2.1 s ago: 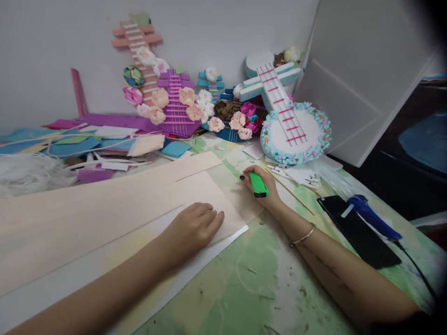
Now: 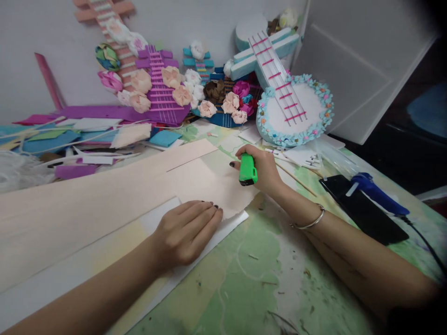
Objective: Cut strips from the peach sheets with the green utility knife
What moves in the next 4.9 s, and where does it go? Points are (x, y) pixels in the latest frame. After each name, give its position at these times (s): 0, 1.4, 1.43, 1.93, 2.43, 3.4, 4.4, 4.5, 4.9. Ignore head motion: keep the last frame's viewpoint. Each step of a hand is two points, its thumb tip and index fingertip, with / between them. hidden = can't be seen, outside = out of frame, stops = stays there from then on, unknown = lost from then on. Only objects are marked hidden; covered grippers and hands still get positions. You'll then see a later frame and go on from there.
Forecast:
green utility knife: (247, 169) (244, 169) (244, 169) (247, 169) (256, 159) (240, 152) (245, 154) (249, 158) (255, 183)
long peach sheet: (108, 203) (95, 204) (94, 204) (96, 202) (91, 204) (90, 207) (91, 208) (88, 208) (97, 205)
left hand: (214, 223)/(223, 217) (212, 212)/(218, 212) (212, 212)/(217, 211) (208, 209)/(214, 206) (203, 207)/(210, 207) (208, 211)/(214, 206) (204, 207)/(209, 203) (200, 206)/(205, 205) (210, 221)/(222, 214)
right hand: (231, 162)/(237, 160) (240, 159)/(238, 155) (241, 159)/(238, 155) (242, 160)/(239, 155) (234, 161)/(240, 160) (223, 148)/(228, 146) (228, 152)/(235, 148) (232, 160)/(240, 157) (244, 176)/(250, 176)

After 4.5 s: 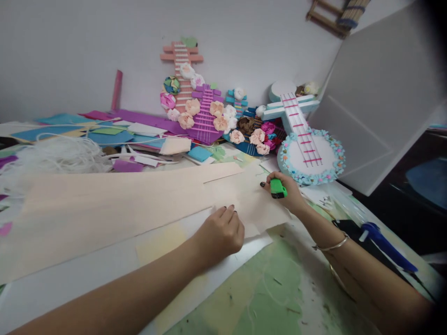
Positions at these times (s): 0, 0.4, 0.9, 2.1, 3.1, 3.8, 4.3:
green utility knife: (277, 188) (278, 211) (271, 217) (278, 211) stops
long peach sheet: (143, 202) (154, 202) (169, 200) (168, 200) (164, 200) (166, 202) (163, 204)
left hand: (238, 222)/(239, 221) (245, 237)/(252, 234) (244, 240)/(252, 235) (243, 249)/(251, 231) (236, 242)/(243, 224) (237, 235)/(242, 231) (238, 237)/(241, 230)
right hand: (262, 186)/(268, 186) (269, 203)/(274, 203) (268, 207)/(268, 207) (269, 202)/(274, 201) stops

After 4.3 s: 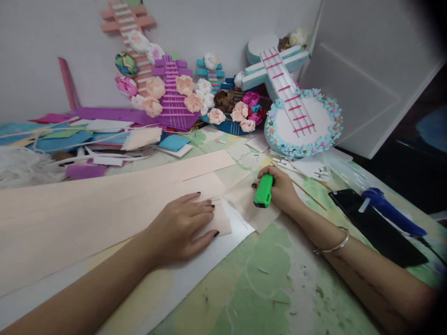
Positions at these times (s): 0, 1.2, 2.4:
long peach sheet: (115, 209) (108, 201) (113, 193)
left hand: (213, 231)/(218, 222) (198, 180)/(196, 173) (192, 173)/(187, 174)

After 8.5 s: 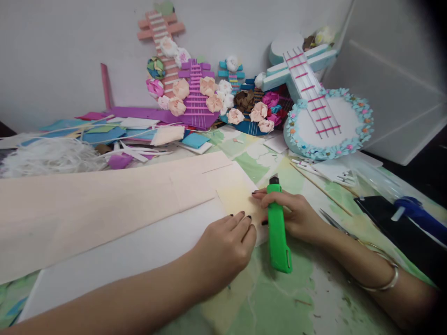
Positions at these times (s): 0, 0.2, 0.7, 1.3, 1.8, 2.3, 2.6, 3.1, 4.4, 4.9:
green utility knife: (277, 228) (276, 231) (277, 230) (277, 232) (276, 232) (273, 247) (273, 247) (273, 250) stops
long peach sheet: (115, 201) (115, 201) (127, 200) (124, 194) (123, 191) (118, 190) (120, 191) hidden (124, 190) (123, 190)
left hand: (252, 236)/(256, 229) (256, 243)/(259, 235) (213, 192)/(217, 192) (208, 192)/(206, 173) (206, 186)/(209, 172) (202, 184)/(206, 169) (202, 184)/(205, 168) unknown
right hand: (263, 219)/(262, 209) (262, 221)/(259, 212) (262, 224)/(260, 213) (263, 223)/(260, 215) (263, 225)/(256, 216) (262, 236)/(254, 229) (262, 238)/(253, 230) (261, 240)/(252, 232) stops

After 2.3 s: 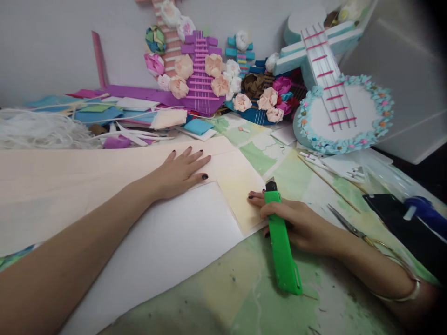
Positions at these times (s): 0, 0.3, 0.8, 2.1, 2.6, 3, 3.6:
long peach sheet: (115, 175) (118, 176) hidden (123, 176) (122, 176) (121, 175) (125, 176)

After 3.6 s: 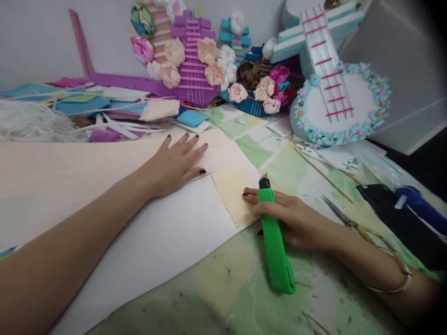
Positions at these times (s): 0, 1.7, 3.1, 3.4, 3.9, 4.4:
green utility knife: (275, 240) (276, 239) (274, 239) (274, 238) (296, 219) (299, 221)
long peach sheet: (112, 170) (115, 185) (139, 166) stops
small yellow rectangular card: (234, 195) (234, 195) (234, 195) (241, 204) (246, 197) (246, 197)
left hand: (203, 168)/(208, 148) (135, 154)/(109, 155) (196, 161)/(192, 164) (241, 226)/(239, 205) (244, 222)/(245, 204) (239, 222)/(244, 201)
right hand: (262, 227)/(252, 219) (264, 225)/(251, 219) (262, 227)/(251, 221) (263, 227)/(252, 222) (275, 215)/(269, 200) (279, 219)/(271, 202)

